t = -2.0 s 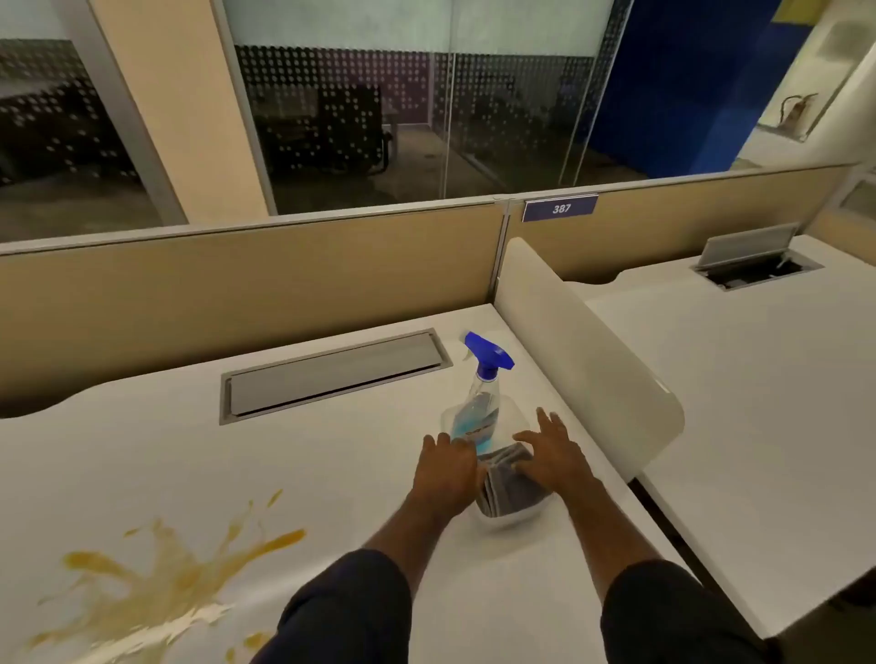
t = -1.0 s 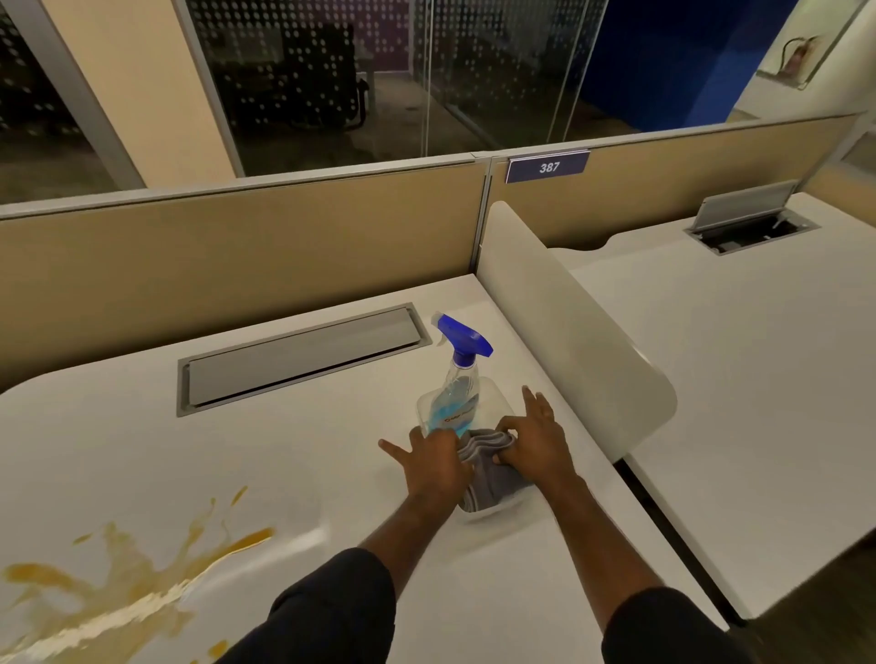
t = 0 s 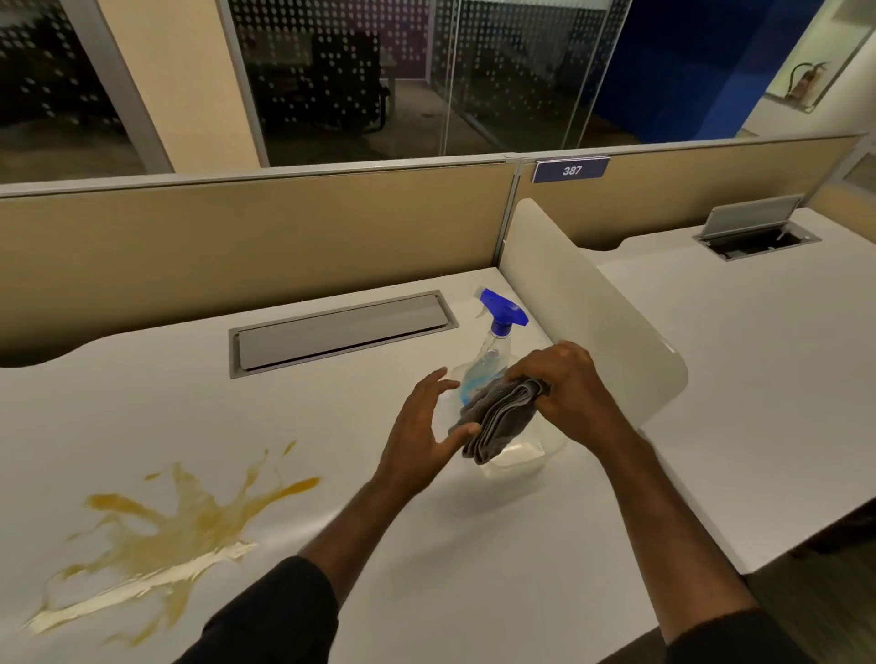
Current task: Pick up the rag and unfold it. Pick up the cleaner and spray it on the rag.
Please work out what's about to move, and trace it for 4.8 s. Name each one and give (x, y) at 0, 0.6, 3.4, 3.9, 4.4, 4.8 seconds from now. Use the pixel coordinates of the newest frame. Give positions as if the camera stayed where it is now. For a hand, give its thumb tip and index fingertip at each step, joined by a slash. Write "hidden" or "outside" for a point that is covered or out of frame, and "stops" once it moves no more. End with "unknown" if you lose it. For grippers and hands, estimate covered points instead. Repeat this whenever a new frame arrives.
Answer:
gray rag: (501, 415) (281, 520) hidden (281, 416) (115, 468) outside
spray bottle with blue nozzle: (490, 353) (490, 353) hidden hidden (294, 508) (182, 541)
left hand: (479, 421)/(459, 379) (280, 470)/(300, 442) unknown
right hand: (507, 392)/(507, 376) (307, 466)/(272, 418) unknown

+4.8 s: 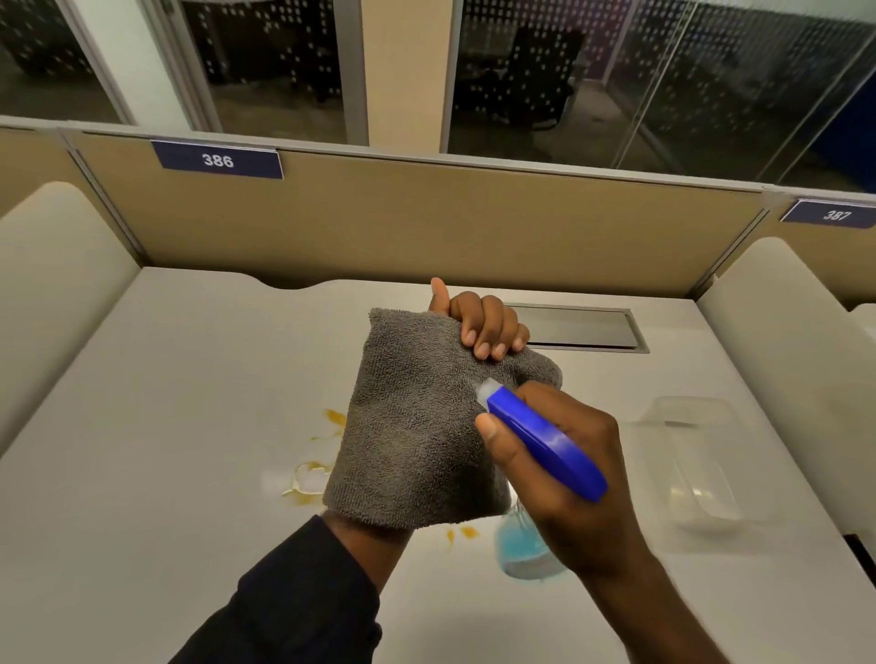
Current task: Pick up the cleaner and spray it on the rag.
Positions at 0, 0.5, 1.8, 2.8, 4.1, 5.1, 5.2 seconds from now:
gray rag: (424, 418) (398, 410) (405, 388) (414, 392) (540, 392) (547, 377) (545, 376)
spray bottle with blue nozzle: (539, 496) (529, 526) (554, 548) (540, 526) (788, 431) (752, 352) (744, 339)
left hand: (462, 274)/(482, 338) (419, 266)/(433, 329) (428, 242)/(452, 307) (437, 246)/(460, 309) (576, 270)/(590, 321) (564, 276)/(587, 315) (562, 275)/(586, 313)
right hand: (484, 413)/(510, 445) (477, 460)/(507, 494) (507, 484)/(522, 495) (502, 460)/(519, 478) (855, 354)/(824, 350) (795, 279)/(777, 278) (783, 264)/(770, 262)

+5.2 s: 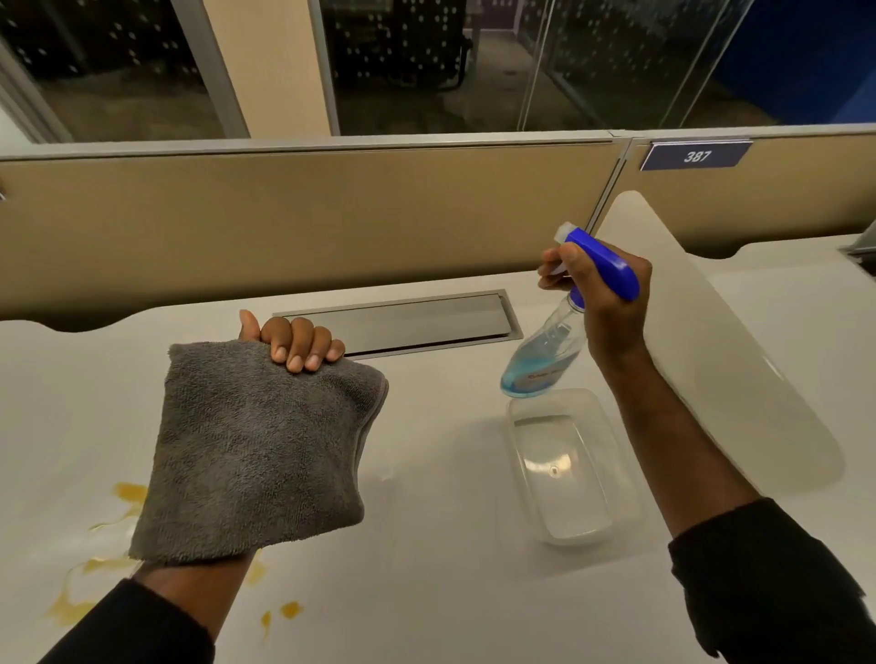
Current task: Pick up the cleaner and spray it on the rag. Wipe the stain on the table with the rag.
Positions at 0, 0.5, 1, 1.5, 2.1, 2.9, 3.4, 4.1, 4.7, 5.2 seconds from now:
gray rag: (257, 449) (237, 454) (234, 451) (225, 454) (155, 515) outside outside (29, 625) (104, 611) (279, 558)
spray bottle with blue nozzle: (557, 334) (465, 347) (438, 358) (433, 366) stops
left hand: (287, 298)/(316, 349) (264, 306)/(290, 356) (260, 311)/(281, 358) (245, 313)/(271, 359) (165, 346)/(203, 406) outside outside (15, 627)/(33, 587) outside (65, 612)/(90, 554)
right hand: (571, 241)/(554, 242) (465, 271)/(456, 278) (425, 290)/(424, 294) (413, 300)/(417, 303) (515, 345)/(557, 302) outside outside (142, 634)/(123, 630) (153, 596)/(130, 603) (303, 551)/(308, 518)

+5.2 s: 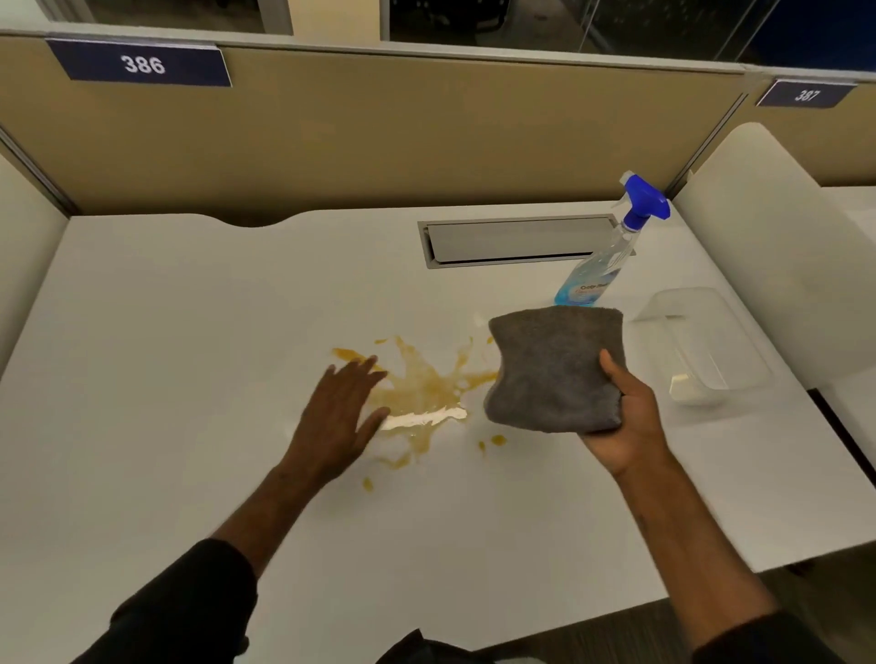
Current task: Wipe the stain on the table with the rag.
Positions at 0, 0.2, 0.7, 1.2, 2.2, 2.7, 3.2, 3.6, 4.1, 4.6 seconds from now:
gray rag: (556, 370) (570, 349) (529, 293) (498, 378) (498, 434) (446, 424) (480, 395) (444, 483) (423, 404) (392, 367)
left hand: (384, 409)/(380, 376) (328, 396)/(316, 365) (306, 395)/(295, 362) (308, 397)/(296, 363) (302, 397)/(296, 364) (302, 398)/(296, 365) (302, 401)/(295, 366) (278, 389)/(269, 356) (257, 382)/(250, 352) (254, 383)/(250, 352)
right hand: (593, 356)/(571, 344) (602, 328)/(583, 325) (533, 287)/(532, 293) (490, 424)/(478, 385) (473, 443)/(475, 399) (420, 435)/(415, 390) (451, 396)/(454, 355) (408, 496)/(400, 447) (398, 408)/(396, 368) (363, 371)/(364, 333)

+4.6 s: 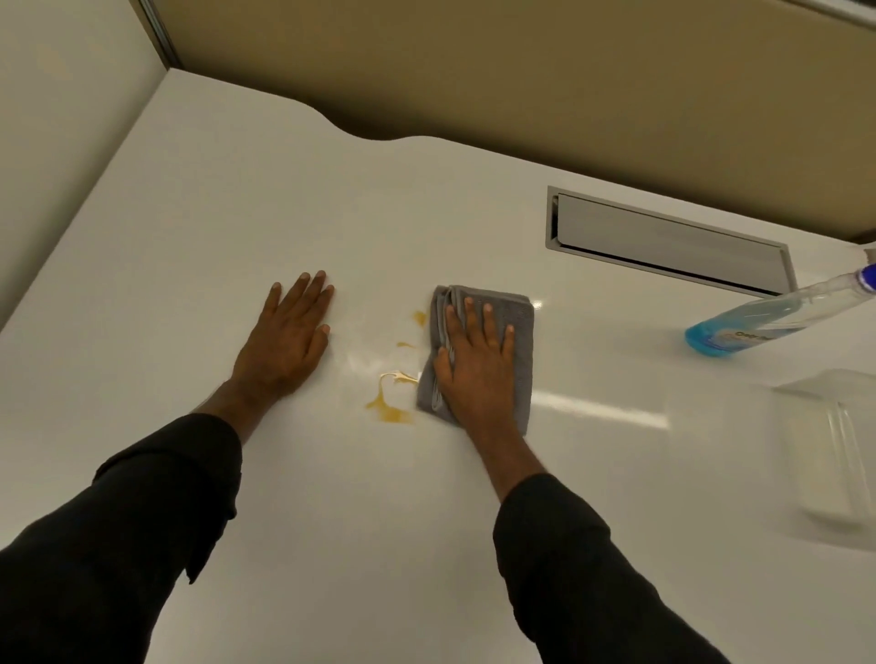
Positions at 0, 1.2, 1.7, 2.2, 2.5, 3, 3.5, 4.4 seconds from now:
gray rag: (478, 357) (429, 448) (509, 351) (384, 380) (445, 308) (602, 426) (451, 293) (450, 361)
right hand: (444, 351)/(457, 306) (384, 457)/(375, 406) (484, 341)/(489, 300) (335, 392)/(340, 331) (414, 299)/(428, 257) (576, 409)/(602, 379) (416, 286)/(426, 245) (404, 362)/(410, 311)

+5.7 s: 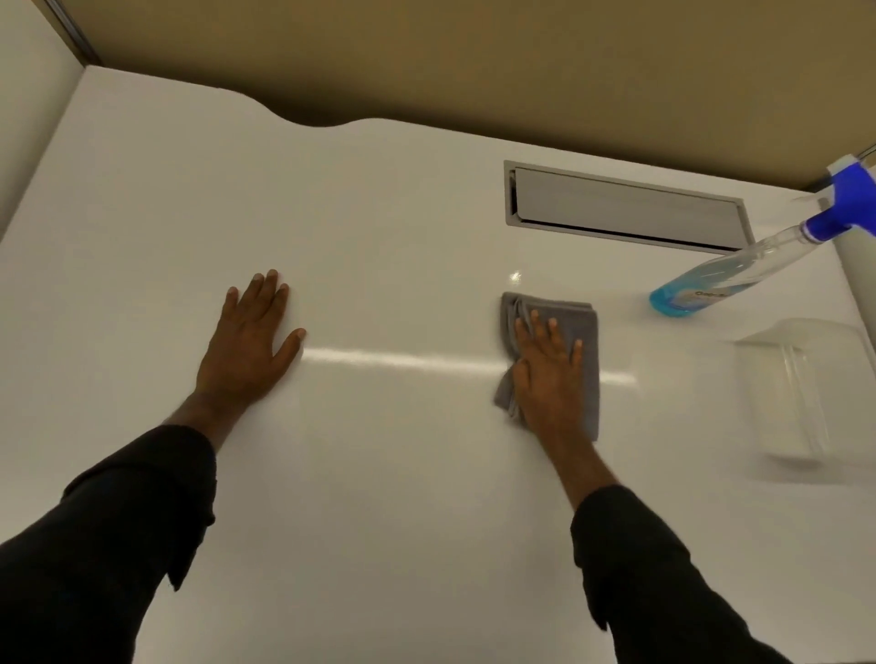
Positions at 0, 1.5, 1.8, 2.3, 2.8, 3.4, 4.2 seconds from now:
gray rag: (550, 366) (542, 369) (392, 431) (576, 372) (590, 368) (430, 404) (445, 429)
right hand: (526, 364)/(525, 317) (509, 371)/(505, 328) (344, 468)/(330, 417) (543, 374)/(558, 319) (560, 346)/(580, 314) (400, 435)/(378, 379) (481, 358)/(485, 329)

